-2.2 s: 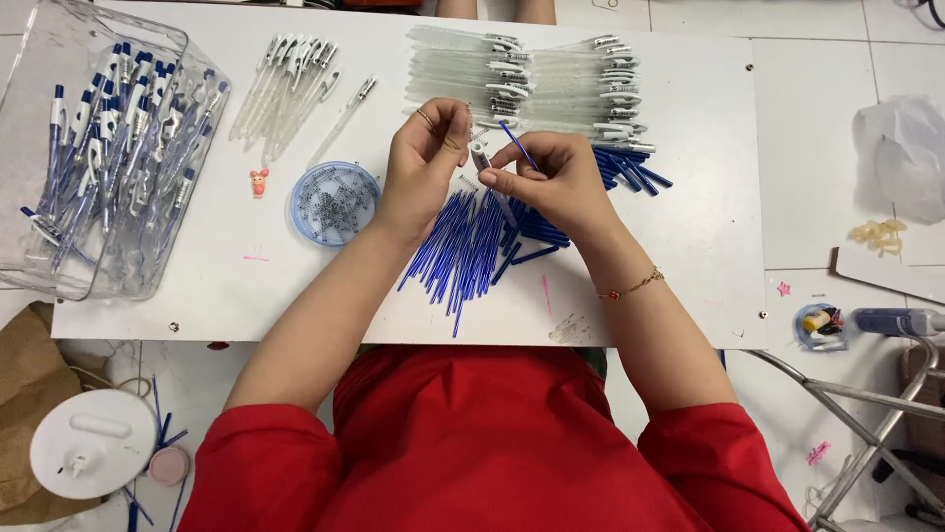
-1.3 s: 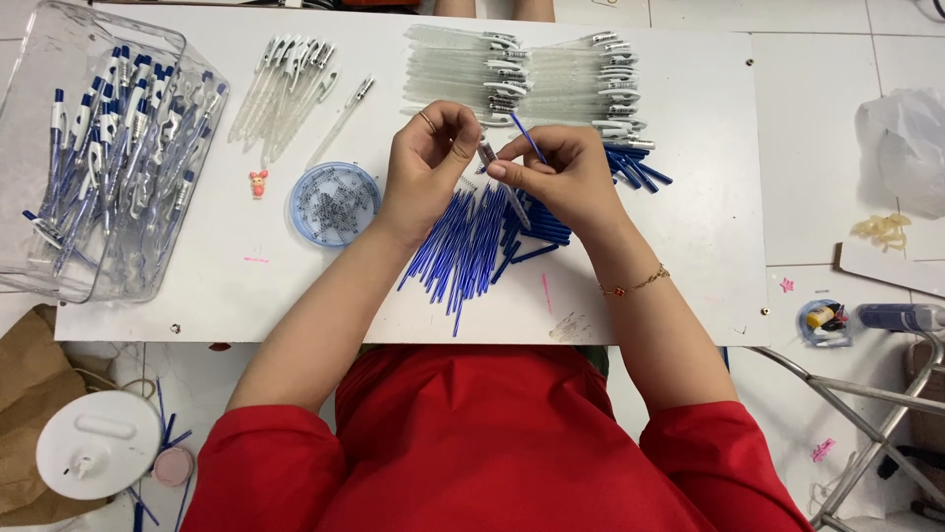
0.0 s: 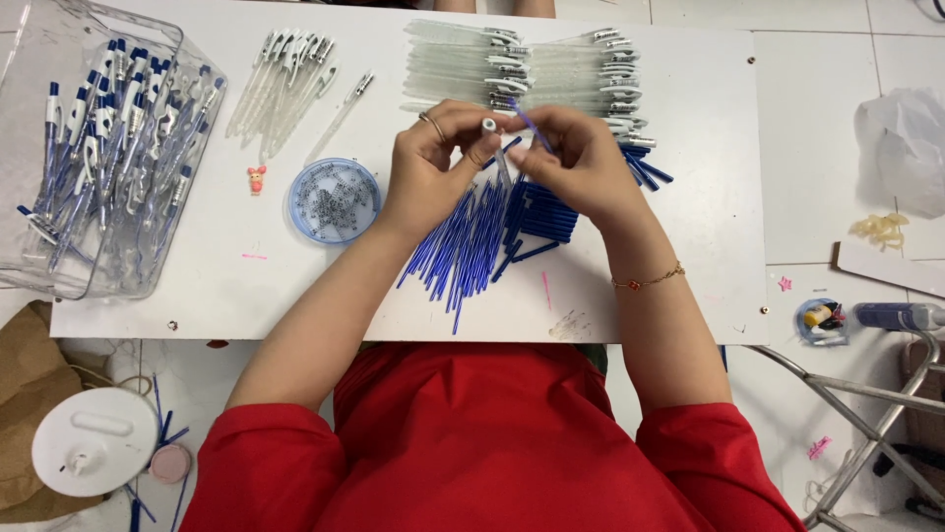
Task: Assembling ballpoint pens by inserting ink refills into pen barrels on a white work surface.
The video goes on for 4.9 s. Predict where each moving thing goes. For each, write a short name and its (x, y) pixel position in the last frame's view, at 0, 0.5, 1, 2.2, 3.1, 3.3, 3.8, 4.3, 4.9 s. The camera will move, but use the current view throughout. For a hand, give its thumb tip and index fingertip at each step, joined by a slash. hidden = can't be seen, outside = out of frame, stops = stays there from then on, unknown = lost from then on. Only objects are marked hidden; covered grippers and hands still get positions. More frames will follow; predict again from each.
clear pen barrel with white clip: (499, 157) (511, 197) (508, 245) (508, 243) (487, 208) (482, 202) (460, 188) (457, 202) (458, 213)
thin blue ink refill: (534, 130) (632, 86) (587, 147) (573, 161) (545, 129) (537, 134) (511, 160) (564, 113) (553, 117)
left hand: (504, 135)/(510, 116) (504, 192)/(522, 179) (495, 244)/(515, 247) (496, 243)/(513, 242) (487, 177)/(501, 180) (486, 165)/(498, 171) (466, 139)/(478, 146) (484, 150)/(504, 169) (498, 175)/(510, 189)
right hand: (505, 156)/(504, 127) (646, 74)/(602, 77) (595, 138)/(577, 155) (566, 162)/(559, 175) (542, 128)/(528, 142) (525, 143)/(513, 147) (513, 146)/(502, 165) (586, 90)/(563, 104) (568, 98)/(548, 115)

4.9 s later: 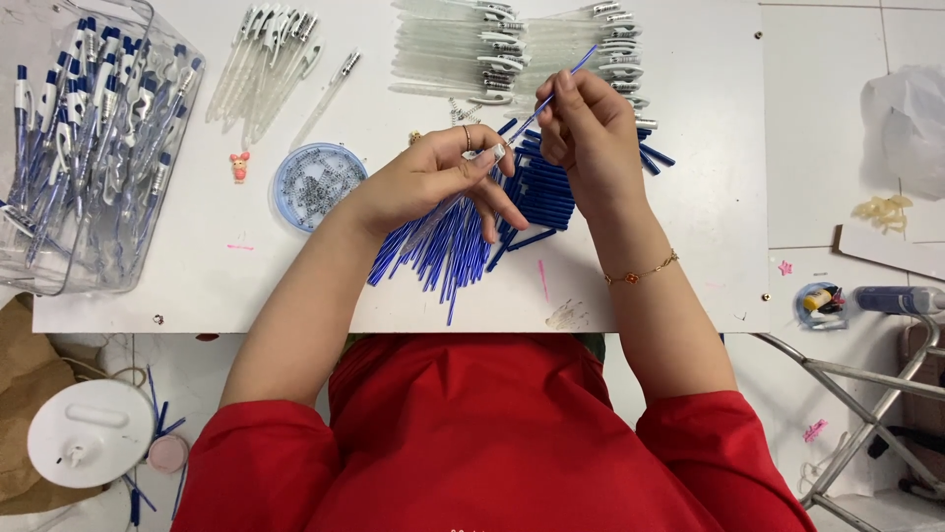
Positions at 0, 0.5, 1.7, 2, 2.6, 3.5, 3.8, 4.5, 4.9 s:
clear pen barrel with white clip: (452, 201) (451, 192) (448, 175) (452, 176) (453, 174) (463, 179) (463, 177) (476, 167) (474, 165)
thin blue ink refill: (551, 96) (519, 114) (487, 122) (493, 125) (494, 125) (497, 138) hidden hidden hidden
dark blue pen plunger tube: hidden hidden (536, 105) (536, 100) (533, 102) (528, 110) (508, 140) (495, 147) hidden
left hand: (493, 160)/(506, 175) (493, 153)/(524, 132) (480, 135)/(479, 164) (481, 140)/(480, 170) (483, 144)/(482, 169) (492, 155)/(487, 179) (495, 164)/(490, 166) (480, 136)/(495, 75) (486, 131)/(500, 75)
right hand: (567, 76)/(546, 95) (504, 125)/(493, 127) (547, 106)/(535, 102) (545, 90)/(534, 93) (547, 93)/(530, 97) (539, 94)/(529, 107) (529, 114)/(518, 132) (522, 132)/(505, 139) (504, 143)/(496, 106)

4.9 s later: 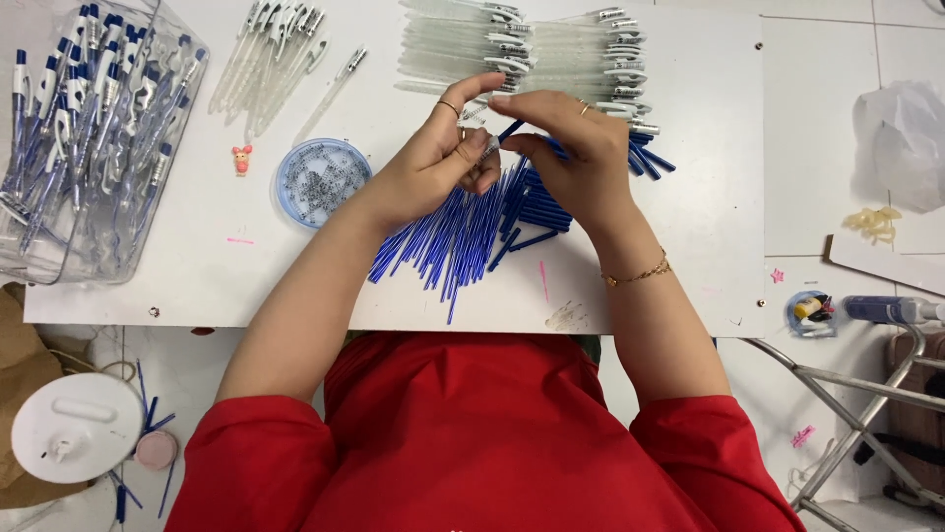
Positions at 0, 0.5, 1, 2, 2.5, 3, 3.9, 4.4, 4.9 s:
clear pen barrel with white clip: (475, 166) hidden hidden (409, 208) hidden hidden hidden hidden hidden
clear pen barrel with white clip: (332, 93) (332, 93) (332, 93) (332, 93) (332, 93) (332, 93) (366, 66) (454, 99) (461, 108)
left hand: (488, 132)/(503, 76) (473, 122)/(480, 45) outside (427, 228)/(391, 232) (249, 197)/(247, 194) (10, 167)/(17, 181) (351, 66)/(358, 48) (445, 103)/(457, 90) (464, 100)/(459, 111)
right hand: (506, 144)/(499, 107) (494, 176)/(461, 102) (535, 104)/(545, 56) (515, 131)/(523, 96) (517, 137)/(523, 101) (527, 136)/(524, 98) (497, 134)/(499, 133) (523, 101)/(521, 94) (520, 98)/(517, 103)

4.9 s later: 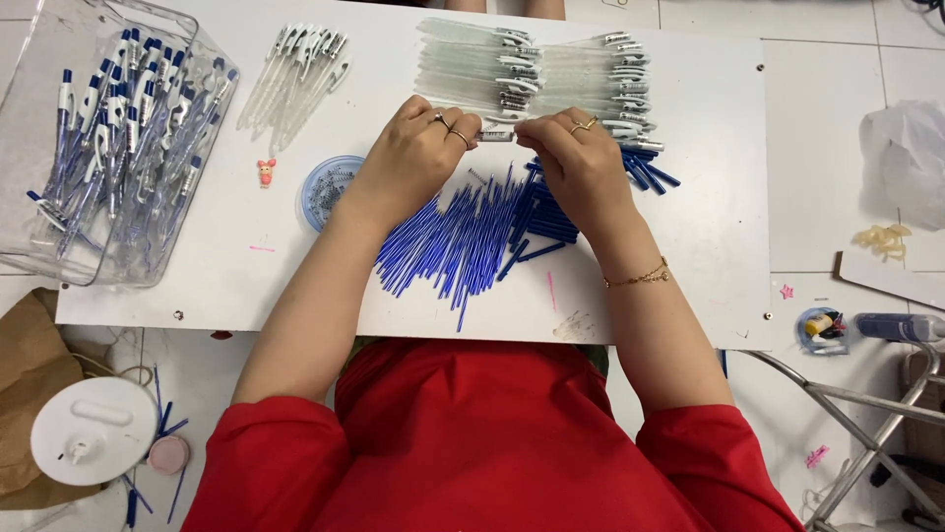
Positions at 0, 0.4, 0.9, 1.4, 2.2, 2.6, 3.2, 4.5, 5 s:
clear pen barrel with white clip: (467, 136) (469, 136) (448, 117) (443, 113) (453, 120) stops
thin blue ink refill: hidden hidden hidden (497, 206) (582, 95) (571, 100) (557, 106) (508, 115) (507, 118)
left hand: (469, 128)/(465, 139) (472, 136)/(472, 129) (447, 114)/(453, 108) (441, 129)/(445, 104) (446, 127)/(457, 108) (453, 117)/(456, 107) (462, 119)/(465, 111) (456, 118)/(460, 110) (455, 121)/(459, 111)
right hand: (522, 127)/(519, 132) (518, 140)/(510, 121) (540, 147)/(525, 142) (508, 229)/(494, 221) (614, 85)/(597, 87) (603, 87)/(586, 90) (582, 93)/(570, 96) (533, 179)/(522, 183) (543, 171)/(539, 176)

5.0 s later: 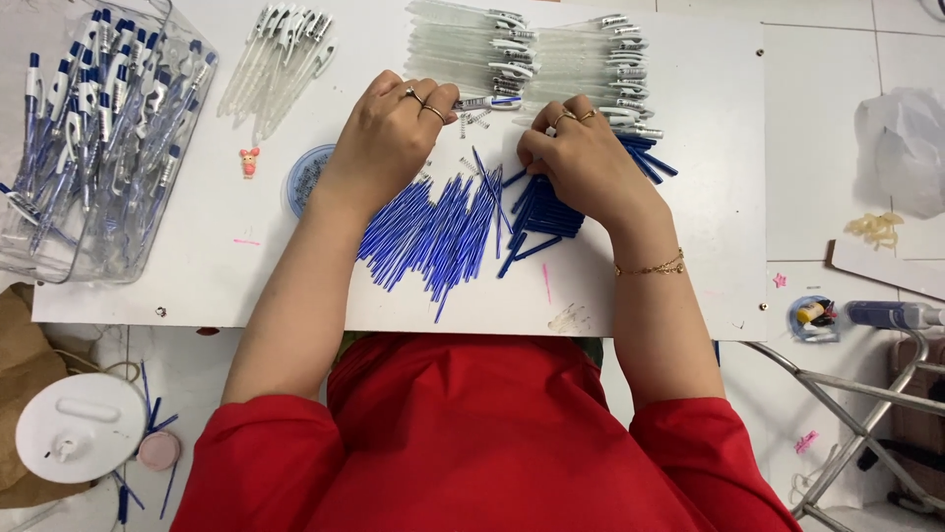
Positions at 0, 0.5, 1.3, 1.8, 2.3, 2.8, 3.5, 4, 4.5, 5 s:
clear pen barrel with white clip: (450, 105) (451, 104) (458, 112) (455, 109) (457, 108) (456, 114) (485, 131) (88, 39) hidden hidden
dark blue pen plunger tube: (521, 174) (556, 89) (537, 100) (541, 101) (535, 97) (524, 110) hidden hidden hidden hidden
left hand: (446, 103)/(450, 93) (446, 101)/(451, 93) (449, 110)/(460, 96) (447, 105)/(456, 97) (451, 108)/(458, 94) (461, 100)/(452, 117) (486, 116)/(493, 130) (143, 31)/(121, 9) (160, 47)/(119, 18) (276, 87)/(271, 67)
right hand: (538, 156)/(534, 161) (571, 89)/(559, 83) (558, 97)/(541, 95) (561, 92)/(548, 95) (563, 92)/(543, 89) (545, 99)/(534, 104) (518, 123)/(517, 84) (550, 119)/(548, 108) (500, 157)/(495, 151) (486, 165)/(483, 159)

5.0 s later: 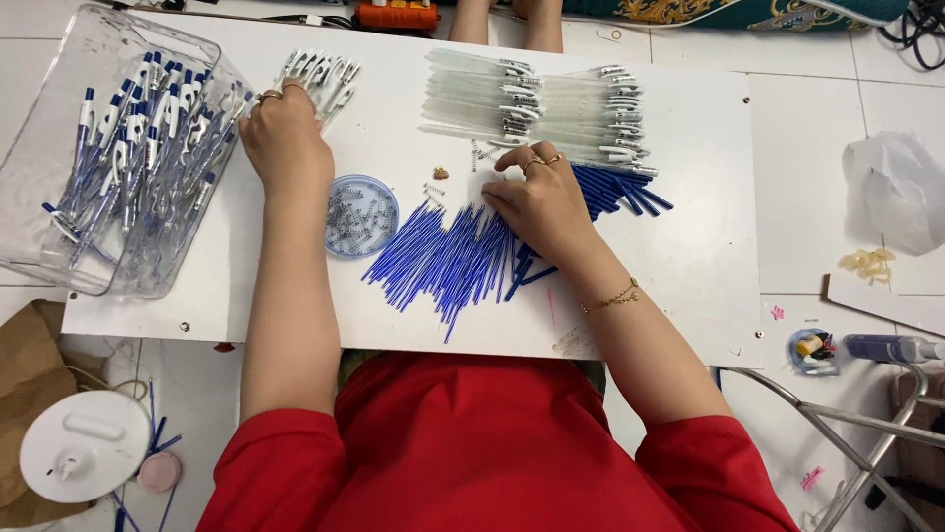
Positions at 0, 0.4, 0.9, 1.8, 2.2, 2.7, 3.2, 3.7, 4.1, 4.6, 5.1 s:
clear pen barrel with white clip: (292, 100) (377, 98) (477, 149) (475, 150) (450, 130) (450, 129) (454, 132) (454, 132) (456, 136) (476, 146) (490, 162)
small white pen click piece: hidden (501, 158) (527, 150) hidden hidden hidden hidden hidden hidden hidden hidden
thin blue ink refill: hidden hidden hidden hidden (506, 229) (597, 125) (566, 142) (565, 142) (565, 142) (549, 150) hidden
left hand: (302, 123)/(299, 105) (380, 108)/(400, 95) (462, 140)/(480, 140) (463, 136)/(481, 135) (426, 133)/(452, 117) (431, 130)/(451, 115) (433, 140)/(452, 120) (438, 147)/(453, 120) (435, 149)/(457, 121) (455, 145)/(475, 134) (476, 162)/(496, 148)
right hand: (491, 194)/(488, 188) (511, 168)/(507, 154) (534, 136)/(526, 138) (548, 139)/(527, 129) (521, 206)/(513, 201) (563, 132)/(572, 121) (538, 145)/(546, 140) (535, 144)/(545, 139) (535, 146)/(543, 142) (559, 129)/(528, 134) (545, 145)/(494, 121)

